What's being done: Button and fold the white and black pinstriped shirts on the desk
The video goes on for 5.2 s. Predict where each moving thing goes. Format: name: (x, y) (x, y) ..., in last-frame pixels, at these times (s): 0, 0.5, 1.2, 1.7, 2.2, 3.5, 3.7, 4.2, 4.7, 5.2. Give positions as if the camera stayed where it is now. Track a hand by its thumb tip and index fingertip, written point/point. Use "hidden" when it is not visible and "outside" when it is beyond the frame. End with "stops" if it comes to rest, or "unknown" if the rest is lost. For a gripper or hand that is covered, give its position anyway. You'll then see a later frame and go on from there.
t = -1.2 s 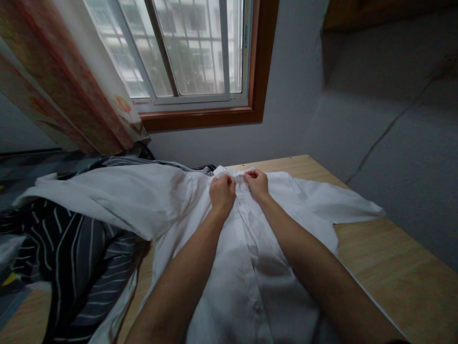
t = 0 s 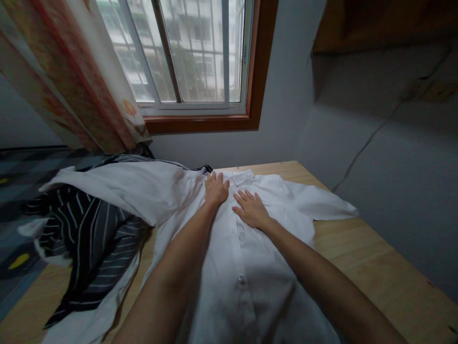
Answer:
left hand: (227, 182)/(221, 174) (228, 203)/(230, 201) (228, 200)/(227, 201) (231, 199)/(231, 200) (231, 200)/(232, 202) (230, 198)/(233, 201) (232, 199)/(234, 201) (229, 200)/(229, 201) (229, 193)/(228, 194) (243, 247)/(245, 224)
right hand: (234, 205)/(234, 194) (234, 201)/(238, 198) (240, 194)/(238, 197) (236, 199)/(235, 199) (237, 200)/(235, 200) (235, 200)/(235, 202) (236, 200)/(236, 201) (240, 204)/(238, 201) (252, 224)/(255, 207) (257, 217)/(256, 206)

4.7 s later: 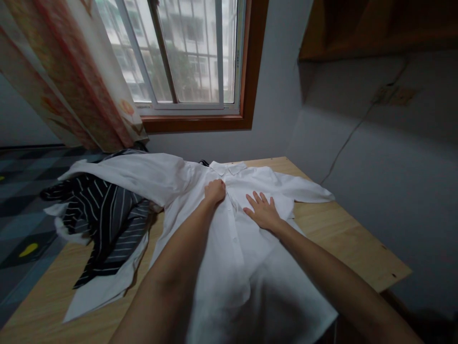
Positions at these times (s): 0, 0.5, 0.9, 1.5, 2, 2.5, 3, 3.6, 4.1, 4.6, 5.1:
white button-up shirt: (231, 212) (234, 212) (234, 212) (235, 212) (233, 214) (233, 215) (233, 218) (234, 218) (231, 222) (234, 216) (234, 215)
left hand: (225, 184)/(224, 185) (236, 227)/(238, 208) (229, 226)/(231, 218) (222, 214)/(223, 214) (228, 224)/(234, 221) (238, 291)/(226, 279) (236, 330)/(228, 329) (229, 274)/(222, 283) (229, 252)/(230, 249) (232, 230)/(229, 209) (231, 229)/(229, 210)
right hand: (245, 209)/(247, 196) (249, 202)/(248, 195) (245, 262)/(246, 248) (271, 227)/(272, 233) (239, 222)/(238, 217) (252, 282)/(250, 263) (266, 292)/(265, 301) (269, 249)/(266, 259) (262, 237)/(256, 235) (244, 240)/(240, 221) (282, 296)/(275, 294)

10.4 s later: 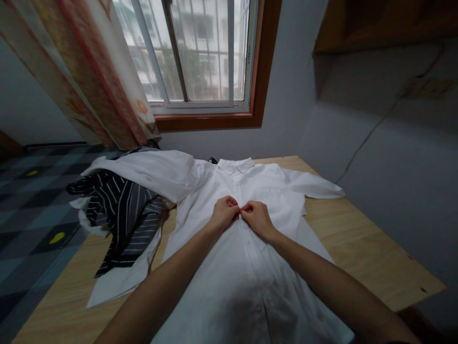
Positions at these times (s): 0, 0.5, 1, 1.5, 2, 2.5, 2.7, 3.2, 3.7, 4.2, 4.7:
left hand: (239, 211)/(238, 207) (239, 211)/(236, 206) (235, 208)/(238, 205) (236, 204)/(238, 194) (235, 194)/(233, 187) (242, 237)/(244, 222) (242, 238)/(242, 219) (241, 238)/(247, 227) (240, 238)/(246, 227) (240, 238)/(243, 225) (241, 225)/(241, 226)
right hand: (242, 212)/(240, 213) (242, 210)/(241, 212) (246, 205)/(244, 205) (249, 203)/(251, 191) (248, 193)/(253, 183) (260, 252)/(251, 229) (273, 259)/(263, 236) (306, 233)/(306, 233) (330, 230)/(336, 240) (305, 220)/(307, 216) (252, 231)/(251, 227)

